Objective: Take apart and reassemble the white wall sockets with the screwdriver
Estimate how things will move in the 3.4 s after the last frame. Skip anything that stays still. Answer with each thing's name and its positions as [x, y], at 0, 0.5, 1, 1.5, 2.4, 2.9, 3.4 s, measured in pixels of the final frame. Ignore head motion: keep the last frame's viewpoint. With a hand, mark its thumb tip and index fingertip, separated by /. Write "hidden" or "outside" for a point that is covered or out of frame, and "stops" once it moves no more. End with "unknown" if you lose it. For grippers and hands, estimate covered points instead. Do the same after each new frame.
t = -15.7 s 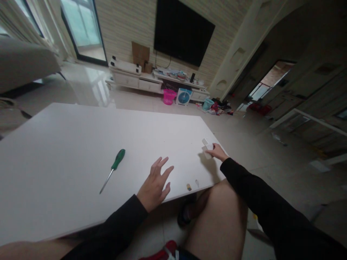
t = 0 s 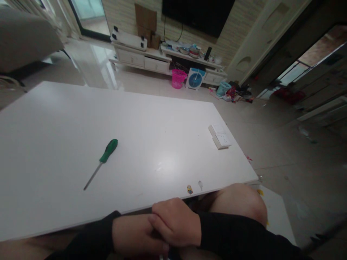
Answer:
left hand: [164, 257]/[167, 257] [156, 252]/[169, 248] [148, 214]/[143, 222] [161, 197]/[162, 208] [151, 192]/[165, 196] [142, 194]/[162, 177] [154, 190]/[163, 192]
right hand: [149, 219]/[158, 222] [152, 219]/[160, 220] [176, 205]/[176, 206] [176, 203]/[176, 209] [174, 191]/[159, 194] [177, 189]/[162, 196] [166, 190]/[160, 193]

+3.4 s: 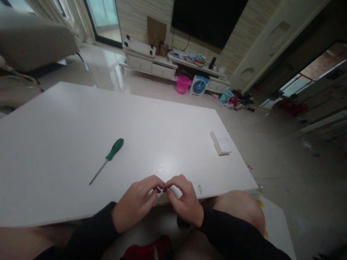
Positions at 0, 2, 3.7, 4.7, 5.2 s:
left hand: [156, 191]/[164, 193] [156, 192]/[160, 194] [148, 187]/[155, 190] [136, 180]/[140, 180] [135, 178]/[140, 179]
right hand: [168, 191]/[162, 193] [158, 199]/[152, 192] [162, 191]/[159, 187] [216, 141]/[223, 138] unknown

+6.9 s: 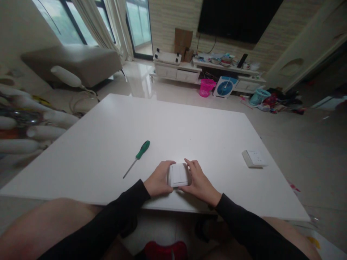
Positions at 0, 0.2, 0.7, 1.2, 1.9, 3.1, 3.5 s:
white switch cover frame: [178, 175] [178, 175] [178, 174] [202, 155] [199, 161] [201, 164] [201, 164]
green-handled screwdriver: [138, 157] [138, 157] [138, 157] [138, 157] [142, 150] [184, 174] [206, 160]
left hand: [171, 188]/[175, 165] [168, 187]/[177, 166] [172, 187]/[176, 158] [164, 183]/[172, 154] [154, 160]/[156, 152] [182, 182]/[182, 174] [181, 185]/[181, 166]
right hand: [181, 188]/[183, 160] [183, 189]/[181, 163] [183, 186]/[180, 163] [202, 157]/[200, 147] [197, 167]/[193, 170] [188, 167]/[189, 170] [207, 152]/[210, 153]

